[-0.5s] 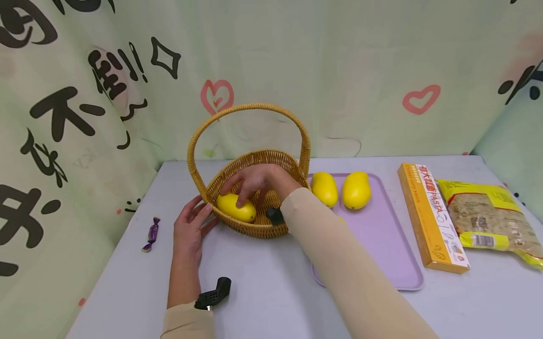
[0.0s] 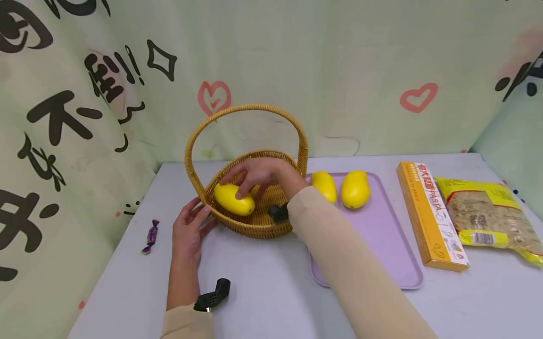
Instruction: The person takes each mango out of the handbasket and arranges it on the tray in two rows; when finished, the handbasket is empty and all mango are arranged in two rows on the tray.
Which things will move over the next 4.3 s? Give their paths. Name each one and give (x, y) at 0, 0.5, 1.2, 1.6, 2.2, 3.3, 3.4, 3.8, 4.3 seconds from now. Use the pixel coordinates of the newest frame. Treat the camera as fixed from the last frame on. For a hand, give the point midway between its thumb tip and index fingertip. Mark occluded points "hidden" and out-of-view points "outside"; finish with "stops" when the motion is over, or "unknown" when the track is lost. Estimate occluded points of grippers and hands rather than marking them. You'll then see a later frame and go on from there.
yellow mango: (234, 200) (242, 195) (258, 190) (268, 191) (286, 193) (332, 203) (338, 205) (364, 217) (377, 233)
right hand: (236, 191) (245, 188) (260, 182) (270, 183) (287, 186) (336, 197) (341, 200) (364, 210) (375, 227)

